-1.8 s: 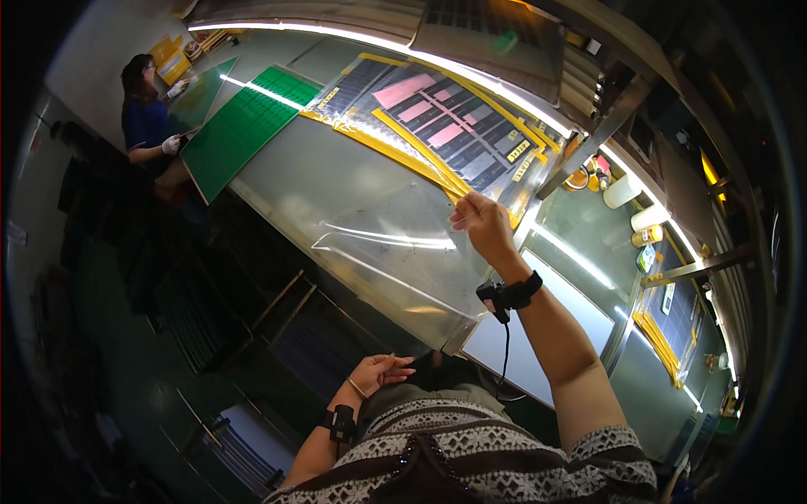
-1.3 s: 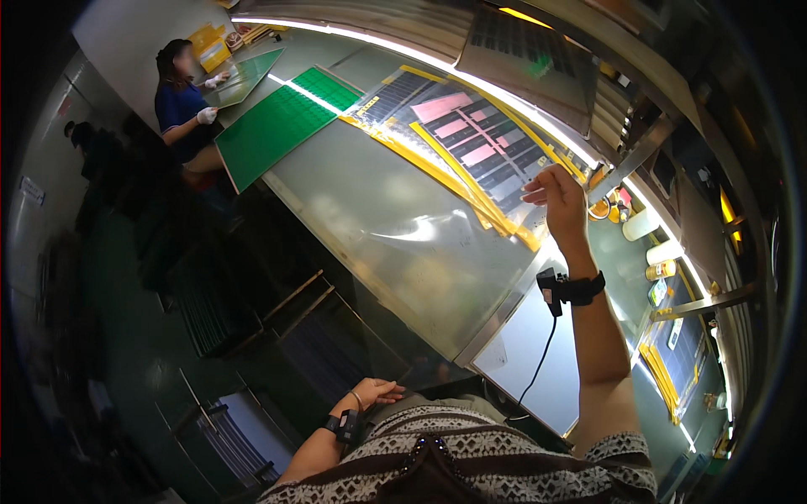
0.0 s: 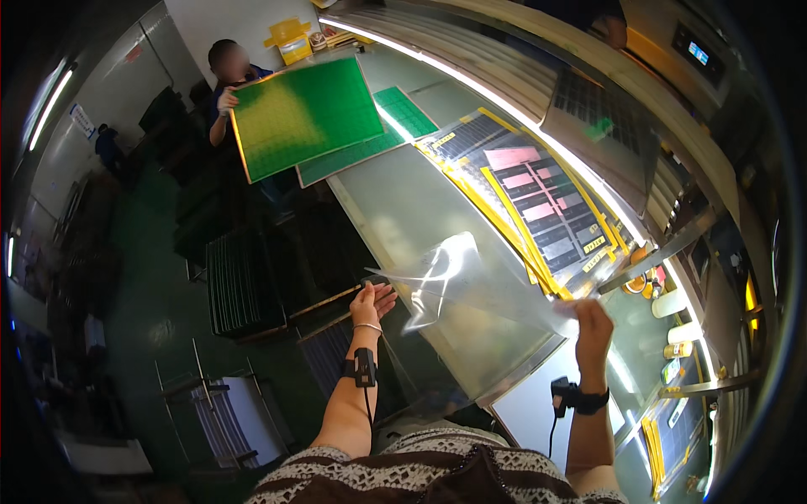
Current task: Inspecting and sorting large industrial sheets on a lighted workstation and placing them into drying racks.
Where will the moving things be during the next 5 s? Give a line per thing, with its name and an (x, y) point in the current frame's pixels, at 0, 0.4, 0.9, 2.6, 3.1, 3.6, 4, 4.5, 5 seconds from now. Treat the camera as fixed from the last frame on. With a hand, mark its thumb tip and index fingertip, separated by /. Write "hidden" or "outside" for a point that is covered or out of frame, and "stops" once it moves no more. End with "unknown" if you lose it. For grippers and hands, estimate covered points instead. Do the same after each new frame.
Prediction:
clear film sheet with black printed marks: (467, 300) (466, 310) (476, 308) (676, 408) (552, 423) (546, 418) (540, 414) (554, 427) (596, 420)
left hand: (367, 282)/(381, 286) (398, 309)/(398, 315) (410, 323)/(408, 331) (412, 265)/(411, 269) (480, 397)/(480, 393) (472, 386)/(468, 386) (442, 405)/(438, 403) (474, 396)/(474, 396) (637, 357)/(647, 342)
right hand: (577, 308)/(566, 313) (466, 376)/(469, 346) (449, 311)/(446, 311) (683, 475)/(686, 461) (493, 462)/(495, 462) (524, 488)/(520, 488) (517, 491)/(516, 490) (550, 498)/(562, 493) (627, 488)/(624, 490)

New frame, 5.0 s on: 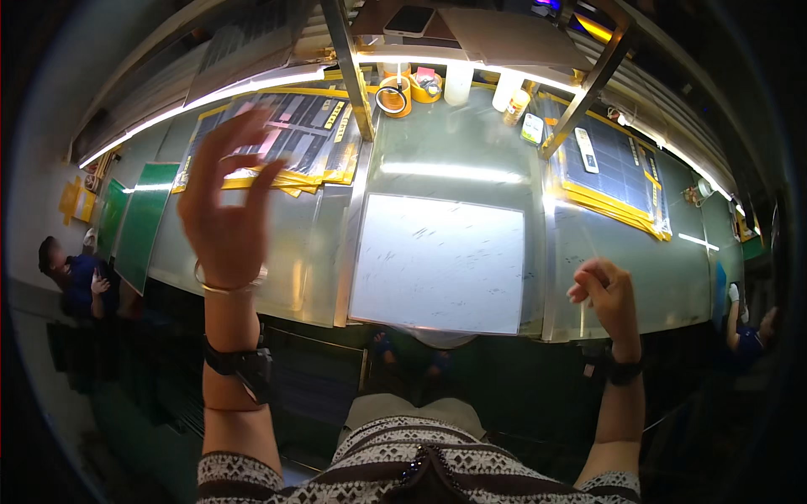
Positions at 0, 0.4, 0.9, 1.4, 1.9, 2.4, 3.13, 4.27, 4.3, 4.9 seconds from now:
clear film sheet with black printed marks: (435, 246) (439, 269) (442, 266) (440, 265) (441, 264) (436, 265) (431, 267) (445, 273) stops
left hand: (282, 172)/(265, 153) (351, 325)/(349, 329) (351, 314)/(347, 312) (342, 317)/(336, 315) (340, 317)/(335, 316) (344, 318)/(339, 317) (340, 326)/(343, 302) (387, 219)/(374, 195) (386, 219)/(372, 195) (393, 267)/(375, 237)
right hand: (577, 275)/(577, 280) (511, 328)/(508, 332) (515, 335)/(518, 333) (517, 335)/(523, 338) (516, 337)/(522, 339) (519, 337)/(525, 339) (512, 323)/(517, 301) (524, 238)/(524, 218) (525, 240)/(525, 219) (525, 348)/(517, 332)

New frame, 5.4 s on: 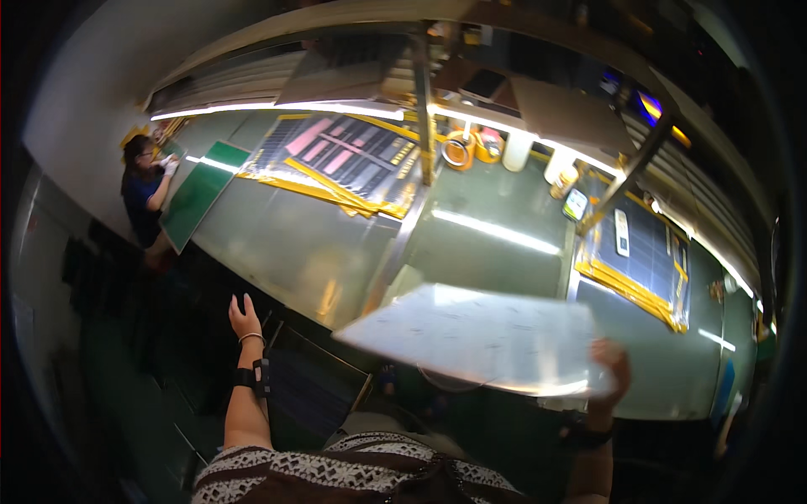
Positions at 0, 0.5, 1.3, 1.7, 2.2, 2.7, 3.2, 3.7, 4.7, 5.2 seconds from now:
white rectangular panel: (485, 340) (501, 334) (480, 322) stops
clear film sheet with fine printed dots: (315, 258) (317, 264) (372, 296) (451, 323) (467, 332) (474, 338) (468, 319) (468, 308) (486, 324) (487, 323)
left hand: (253, 296)/(243, 294) (326, 292)/(315, 316) (283, 301)/(256, 279) (367, 319)/(373, 316) (376, 322)/(381, 319) (370, 308)/(375, 306) (372, 272)/(379, 270) (422, 248)/(433, 245) (385, 353)/(384, 349) (383, 356)/(381, 351)
right hand: (600, 358)/(592, 357) (583, 318)/(577, 325) (455, 310)/(450, 305) (520, 366)/(515, 368) (521, 397)/(518, 396) (496, 425)/(497, 426) (534, 403)/(535, 401) (555, 318)/(575, 282) (537, 400)/(536, 401) (535, 398)/(539, 400)

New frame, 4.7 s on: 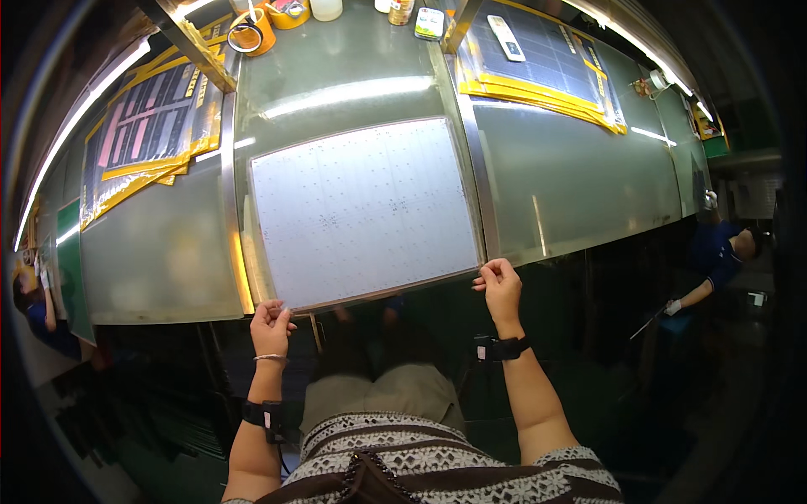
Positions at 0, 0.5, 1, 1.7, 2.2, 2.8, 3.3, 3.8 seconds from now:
left hand: (286, 309)/(283, 305) (287, 313)/(281, 309) (287, 311)/(282, 312) (291, 303)/(286, 309) (291, 307)/(292, 315) (286, 181)/(259, 162) (280, 179)/(257, 159) (287, 186)/(266, 165)
right hand: (485, 267)/(484, 268) (481, 265)/(486, 266) (483, 266)/(491, 266) (488, 265)/(492, 251) (456, 148)/(449, 125) (457, 150)/(452, 126) (458, 150)/(452, 127) (470, 172)/(467, 148)

